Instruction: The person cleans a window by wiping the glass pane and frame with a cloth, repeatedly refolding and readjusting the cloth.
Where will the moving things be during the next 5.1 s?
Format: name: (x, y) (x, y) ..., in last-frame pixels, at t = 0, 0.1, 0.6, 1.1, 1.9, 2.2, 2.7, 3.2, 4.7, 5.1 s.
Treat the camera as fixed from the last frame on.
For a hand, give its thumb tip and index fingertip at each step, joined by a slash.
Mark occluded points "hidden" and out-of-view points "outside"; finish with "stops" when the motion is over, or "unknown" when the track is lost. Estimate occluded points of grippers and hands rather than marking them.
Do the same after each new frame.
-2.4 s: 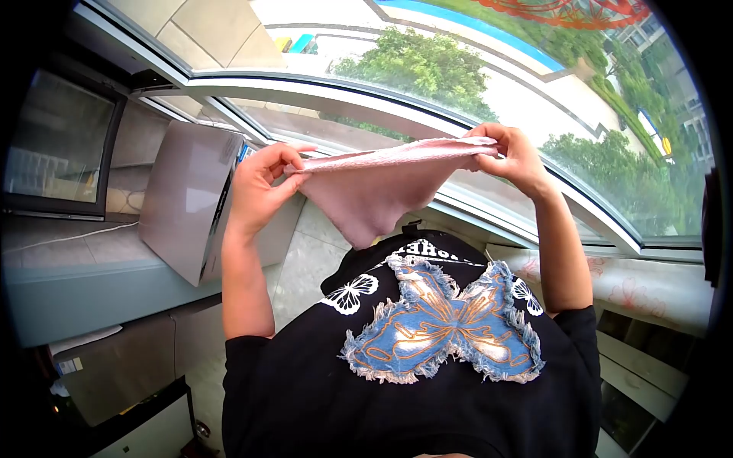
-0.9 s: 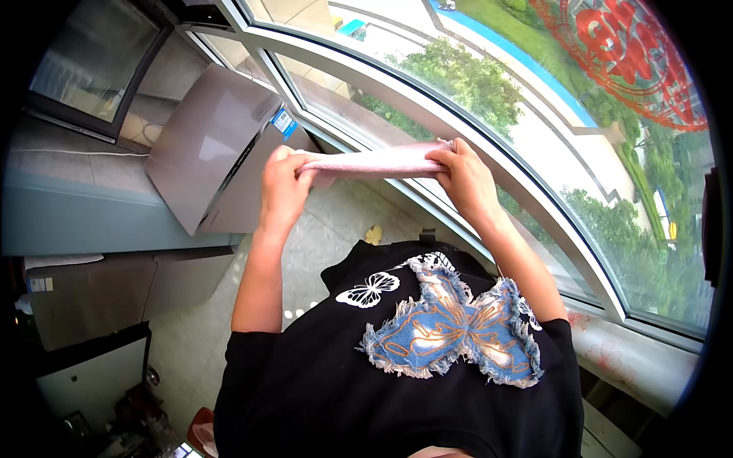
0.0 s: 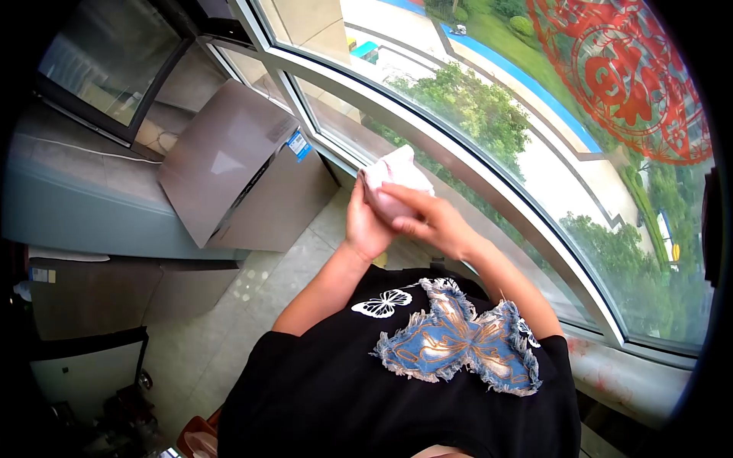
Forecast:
pink cleaning cloth: (397, 181) (384, 170) (283, 51) (398, 121) (292, 53) (408, 115) (550, 242) (598, 286) (431, 141) (257, 30)
left hand: (357, 172)/(398, 165) (336, 157)/(374, 140) (284, 51)/(270, 42) (417, 138)/(403, 115) (294, 50)/(295, 43) (414, 119)/(412, 101) (551, 258)/(562, 237) (594, 296)/(610, 298) (432, 138)/(437, 124) outside/(257, 11)
right hand: (396, 224)/(385, 189) (403, 223)/(388, 191) (592, 276)/(595, 262) (608, 316)/(611, 307) (609, 315)/(615, 312) (603, 305)/(609, 302) (593, 320)/(604, 317) (579, 355)/(597, 363) (622, 318)/(621, 314) (620, 324)/(620, 324)

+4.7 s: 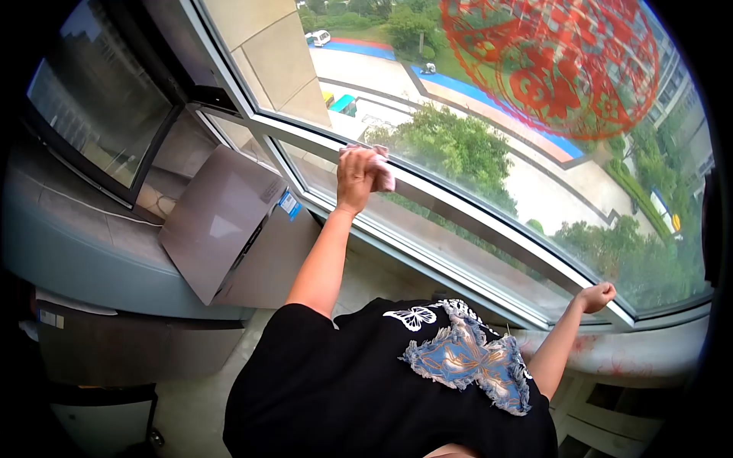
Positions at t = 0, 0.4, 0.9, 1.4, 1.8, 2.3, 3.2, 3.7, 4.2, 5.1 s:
pink cleaning cloth: (373, 167) (239, 103) (405, 121) outside (300, 14) (399, 69) (694, 245) (497, 171) outside (289, 113)
left hand: (375, 165)/(375, 154) (234, 79)/(238, 90) (427, 142)/(425, 98) outside (331, 24)/outside (421, 89)/(398, 41) unknown
right hand: (608, 286)/(608, 284) (607, 292)/(608, 292) (595, 293)/(598, 293) (594, 297)/(595, 295) (596, 297)/(597, 296) (595, 296)/(597, 294) (592, 292)/(590, 291) (589, 292)/(591, 290) (590, 297)/(593, 293) (595, 300)/(597, 297)

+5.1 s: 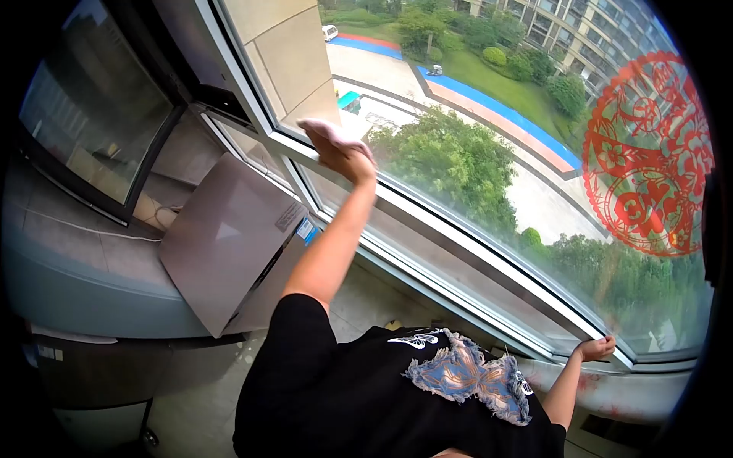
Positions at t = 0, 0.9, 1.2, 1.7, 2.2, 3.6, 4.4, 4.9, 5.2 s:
pink cleaning cloth: (338, 139) hidden hidden hidden hidden hidden (678, 305) (685, 288) hidden
right hand: (607, 340)/(608, 337) (597, 337)/(599, 336) (594, 332)/(596, 331) (625, 340)/(624, 341) (617, 327)/(616, 328) unknown

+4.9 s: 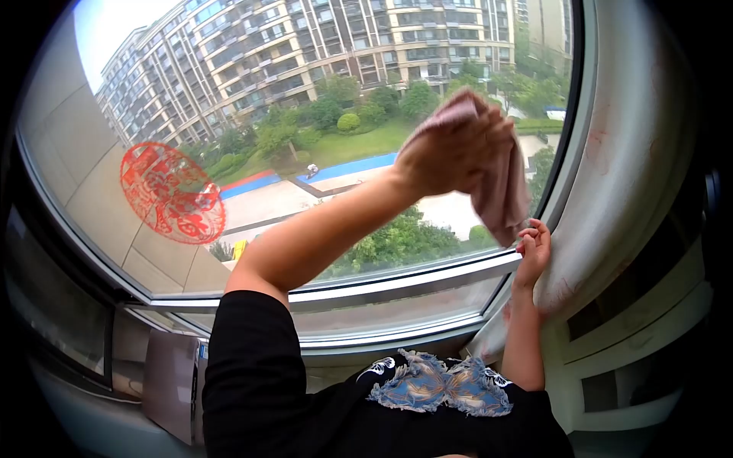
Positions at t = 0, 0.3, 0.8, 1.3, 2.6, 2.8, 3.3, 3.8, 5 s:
pink cleaning cloth: (483, 155) (442, 34) (433, 142) (447, 231) (477, 304) (477, 300) (468, 305) (434, 281) outside
white curtain with red floral print: (619, 166) (620, 176) (572, 234) stops
left hand: (486, 165)/(509, 137) outside (445, 146)/(454, 109) (456, 245)/(458, 219) (457, 300)/(455, 292) (454, 290)/(451, 280) (452, 270)/(449, 270) (405, 260)/(439, 251) outside
right hand: (526, 236)/(530, 220) (515, 229)/(517, 215) (436, 257)/(425, 241) (467, 246)/(464, 231) (493, 312)/(504, 285) (494, 314)/(500, 295) (504, 284)/(493, 279) (463, 301)/(459, 276) (497, 251)/(498, 252)

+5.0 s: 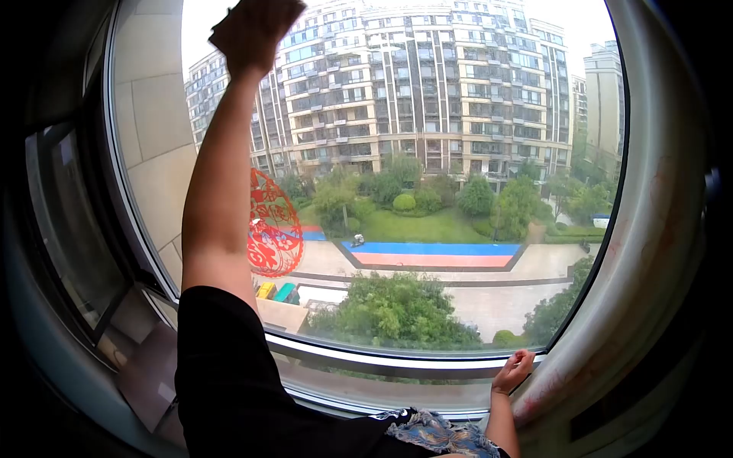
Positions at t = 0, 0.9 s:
pink cleaning cloth: (257, 21) (605, 130)
left hand: (296, 8)/(283, 4) (628, 171)/(645, 142)

